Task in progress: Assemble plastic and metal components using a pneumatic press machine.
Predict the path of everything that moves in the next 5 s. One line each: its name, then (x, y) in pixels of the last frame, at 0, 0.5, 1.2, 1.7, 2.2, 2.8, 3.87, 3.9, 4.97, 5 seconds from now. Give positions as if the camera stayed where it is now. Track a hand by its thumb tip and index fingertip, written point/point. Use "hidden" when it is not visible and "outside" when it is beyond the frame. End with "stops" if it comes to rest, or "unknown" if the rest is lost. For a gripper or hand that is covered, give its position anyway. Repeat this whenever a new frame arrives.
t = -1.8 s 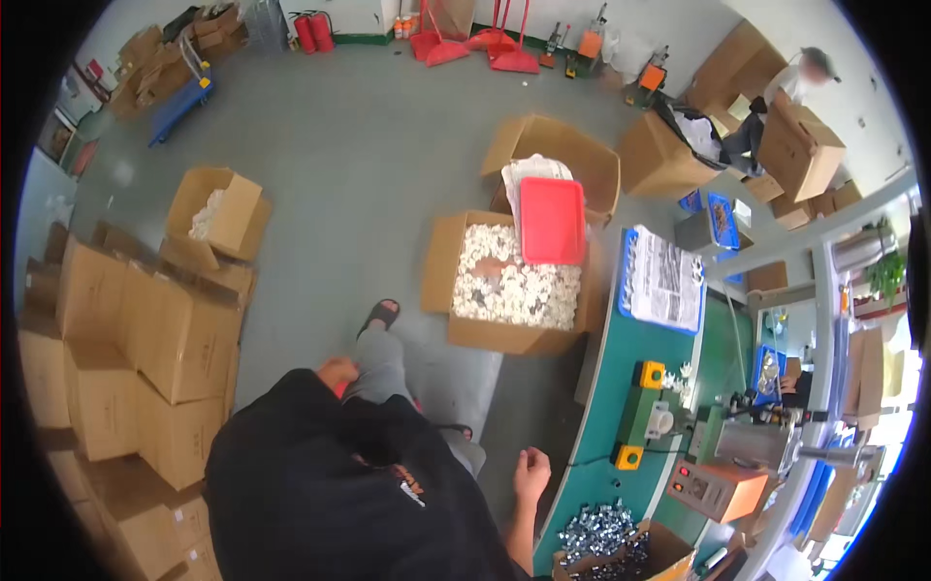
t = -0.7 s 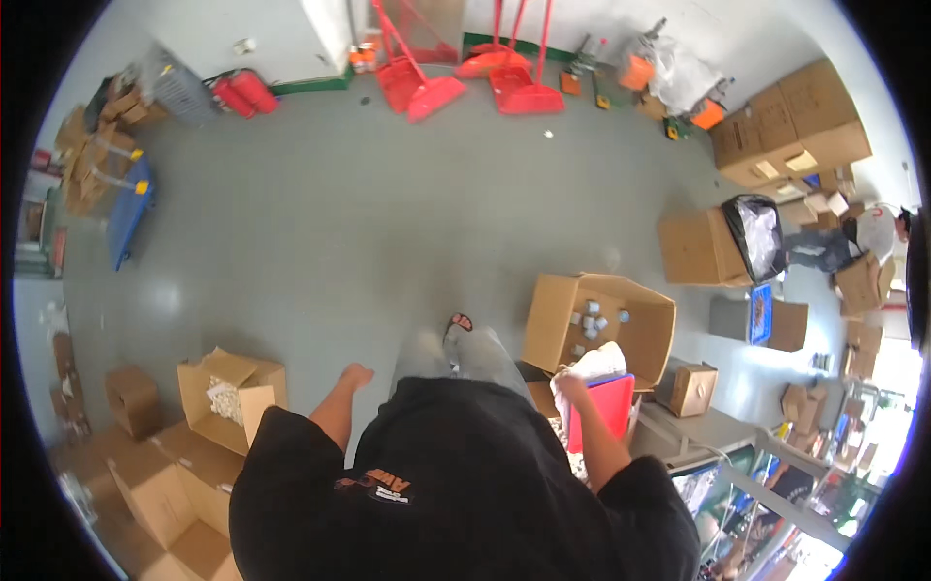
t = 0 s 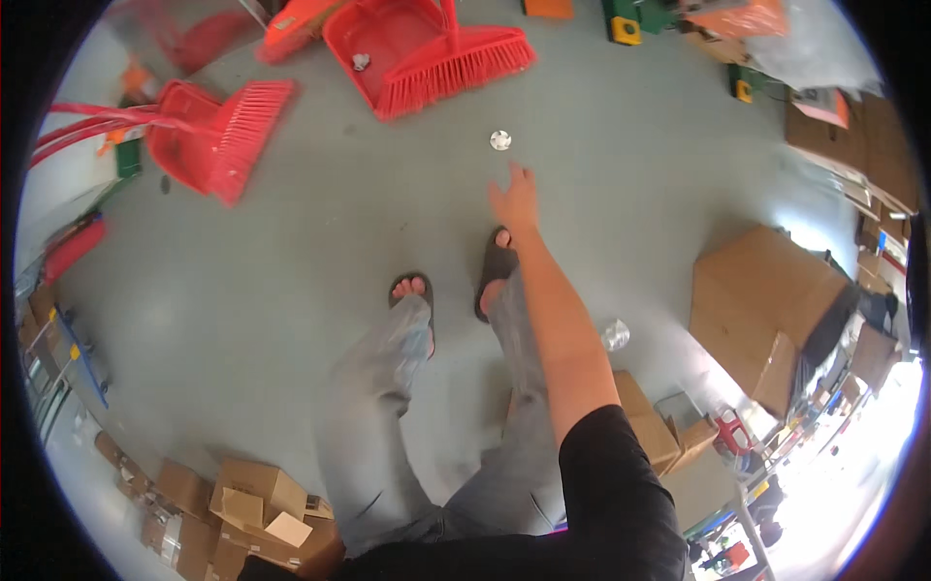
white plastic fan-shaped part: (500, 139) (491, 130) outside (253, 541) (241, 548) hidden hidden hidden hidden hidden
left hand: (356, 440)/(353, 441) (347, 459)/(345, 460) (176, 251)/(172, 226) (427, 490)/(435, 464) (385, 561)/(394, 550) (392, 573)/(396, 567) outside outside (525, 556)/(526, 550) (524, 555)/(526, 549)
right hand: (490, 186)/(509, 165) (501, 138)/(500, 128) outside (257, 541)/(251, 536) (241, 547)/(245, 544) unknown

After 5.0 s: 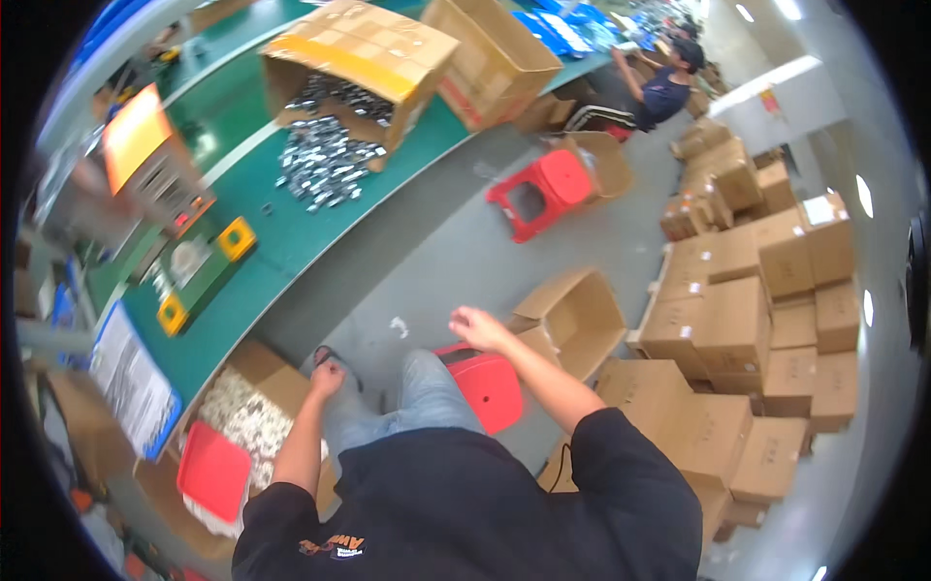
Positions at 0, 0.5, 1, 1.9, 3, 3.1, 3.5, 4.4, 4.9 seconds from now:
red plastic stool: (482, 386) (432, 376) (436, 373) (400, 317) (331, 401) stops
red plastic tray: (214, 471) (214, 471) (214, 471) (214, 471) (214, 471) (214, 471) (210, 467) (218, 461) (213, 425)
left hand: (344, 370)/(338, 367) (441, 358)/(436, 356) (442, 382)/(441, 388) (387, 311)/(383, 307) (282, 336)/(280, 330) (259, 372)/(257, 369) (242, 468)/(254, 473) (250, 475)/(246, 461) (244, 480)/(241, 471)
right hand: (451, 327)/(454, 320) (541, 396)/(543, 403) (534, 351)/(533, 357) (478, 248)/(479, 246) (318, 275)/(312, 270) (292, 305)/(285, 301) (247, 402)/(243, 401) (223, 423)/(219, 419) (232, 387)/(224, 380)

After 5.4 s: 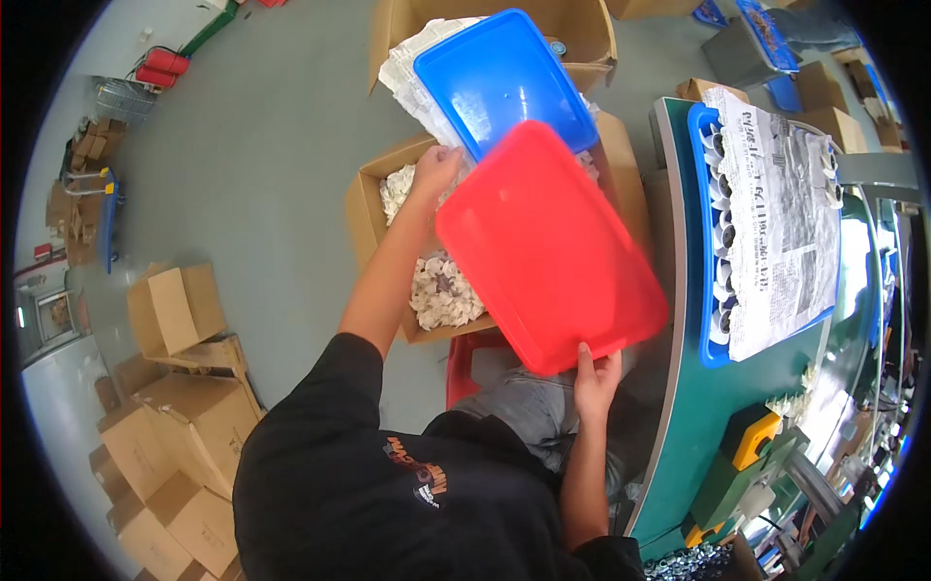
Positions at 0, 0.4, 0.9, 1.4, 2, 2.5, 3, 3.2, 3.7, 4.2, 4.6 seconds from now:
red plastic tray: (551, 248) (445, 299) (466, 276) (473, 252) (507, 254) (455, 221) (493, 195) (493, 180) stops
handful of white plastic parts: hidden hidden hidden hidden hidden hidden hidden hidden (476, 284) (477, 269) (471, 259)
left hand: (457, 148)/(456, 154) (382, 234)/(408, 237) (453, 177)/(433, 155) (445, 231)/(437, 218) (435, 190)/(410, 180) (438, 239)/(427, 220) (437, 232)/(427, 228) (441, 241)/(423, 217) (456, 266)/(441, 251) (465, 256)/(456, 255) (451, 263)/(448, 260)
right hand: (583, 343)/(593, 329) (537, 320)/(547, 288) (586, 339)/(600, 320) (571, 326)/(586, 309) (592, 333)/(595, 324) (555, 270)/(553, 252) (571, 198)/(576, 193) (573, 185)/(587, 181) (497, 272)/(537, 261) (469, 263)/(503, 267) (471, 265)/(486, 261)

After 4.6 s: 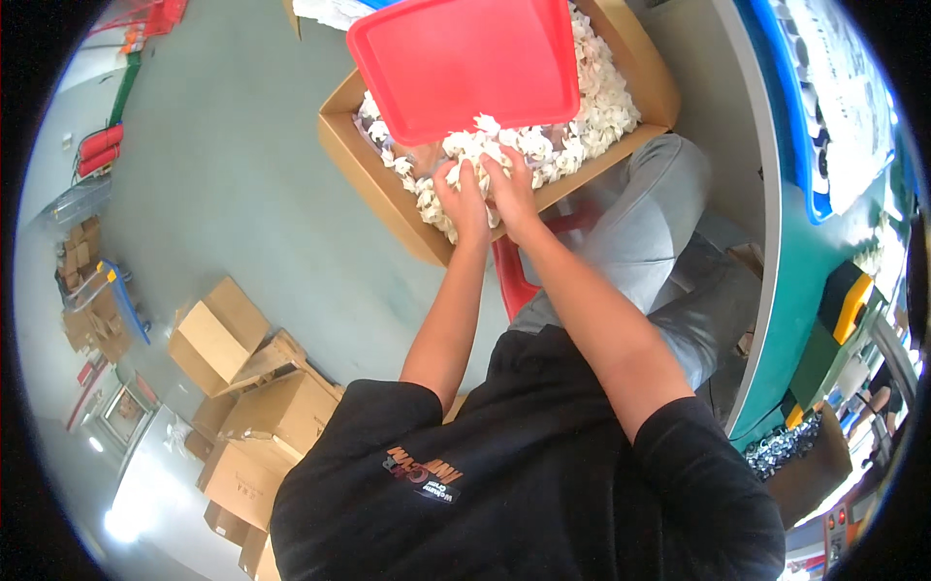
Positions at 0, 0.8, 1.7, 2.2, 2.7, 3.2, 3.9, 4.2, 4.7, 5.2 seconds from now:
handful of white plastic parts: (482, 151) (467, 165) hidden (884, 217) (876, 232) stops
handful of white plastic parts: hidden hidden hidden hidden hidden hidden (492, 184) (492, 184) (492, 184) (467, 194)
small white plastic part: (486, 125) hidden (446, 124) (446, 124) (446, 124) (446, 124) (446, 124) (447, 124) (434, 187) hidden
left hand: (461, 163)/(456, 161) (442, 177)/(426, 166) unknown
right hand: (484, 158)/(500, 148) (468, 173)/(485, 141) unknown

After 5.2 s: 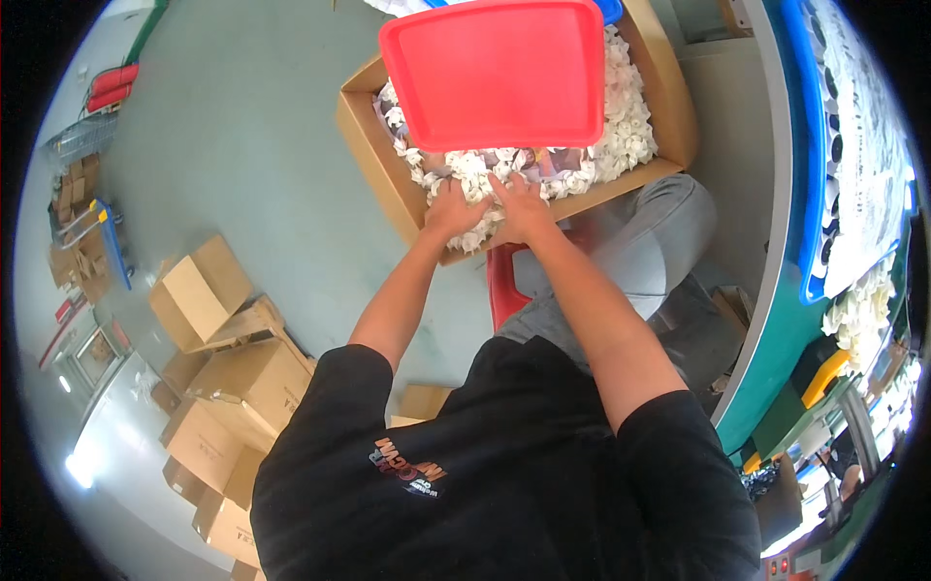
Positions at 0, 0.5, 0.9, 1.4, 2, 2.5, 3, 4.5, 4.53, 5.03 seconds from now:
handful of white plastic parts: (477, 200) (477, 207) (478, 204) (488, 189) (472, 198) (446, 231) (843, 434) (833, 359) stops
left hand: (490, 198)/(457, 182) (481, 187)/(456, 172) (469, 174)/(465, 176) (465, 165)/(482, 169) (440, 161)/(462, 160) (390, 175)/(426, 164) (859, 304)/(858, 264) (870, 329)/(891, 297) (877, 317)/(896, 282) (859, 322)/(870, 296)
right hand: (499, 244)/(491, 175) (483, 251)/(488, 173) (477, 238)/(495, 165) (469, 197)/(496, 159) (450, 182)/(458, 163) (424, 219)/(430, 182) (804, 393)/(853, 396) (786, 319)/(806, 314) (784, 320)/(802, 311) (776, 375)/(794, 378)

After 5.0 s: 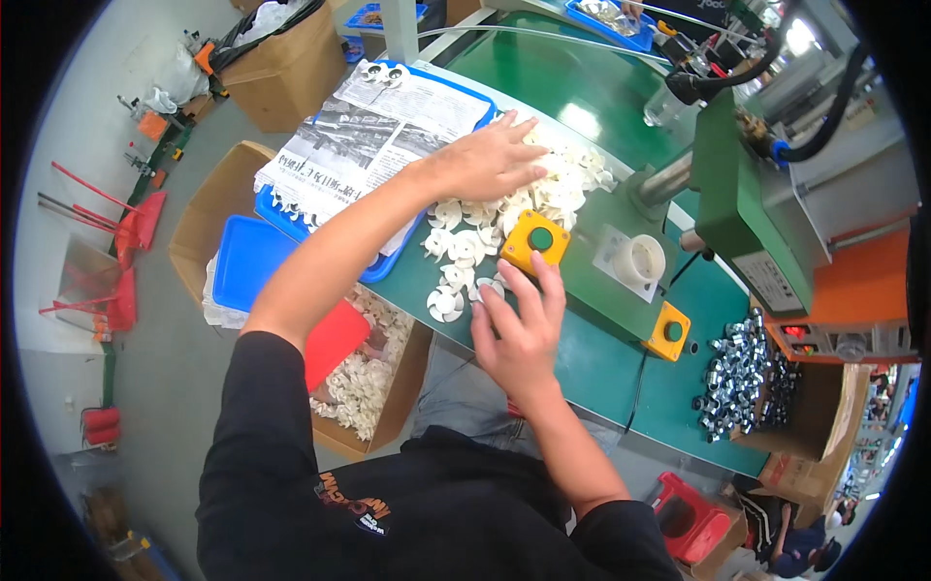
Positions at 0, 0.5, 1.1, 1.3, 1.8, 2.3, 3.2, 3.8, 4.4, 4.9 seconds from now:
white plastic fan-shaped part: hidden hidden (641, 370) (645, 354) (646, 261) stops
left hand: (539, 176)/(540, 149) (486, 193)/(488, 167) (608, 366)/(627, 367) (614, 358)/(631, 355) (541, 282)/(548, 257) (503, 262)/(501, 224) (516, 274)/(506, 237) (523, 272)/(511, 236) (507, 270)/(500, 236) (526, 285)/(516, 251)
right hand: (484, 307)/(484, 290) (633, 416)/(646, 403) (628, 390)/(657, 355) (620, 364)/(641, 334) (630, 261)/(647, 244) (647, 247)/(652, 244) (690, 313)/(679, 305) (689, 300)/(683, 294) (672, 314)/(669, 315) (692, 310)/(683, 308)

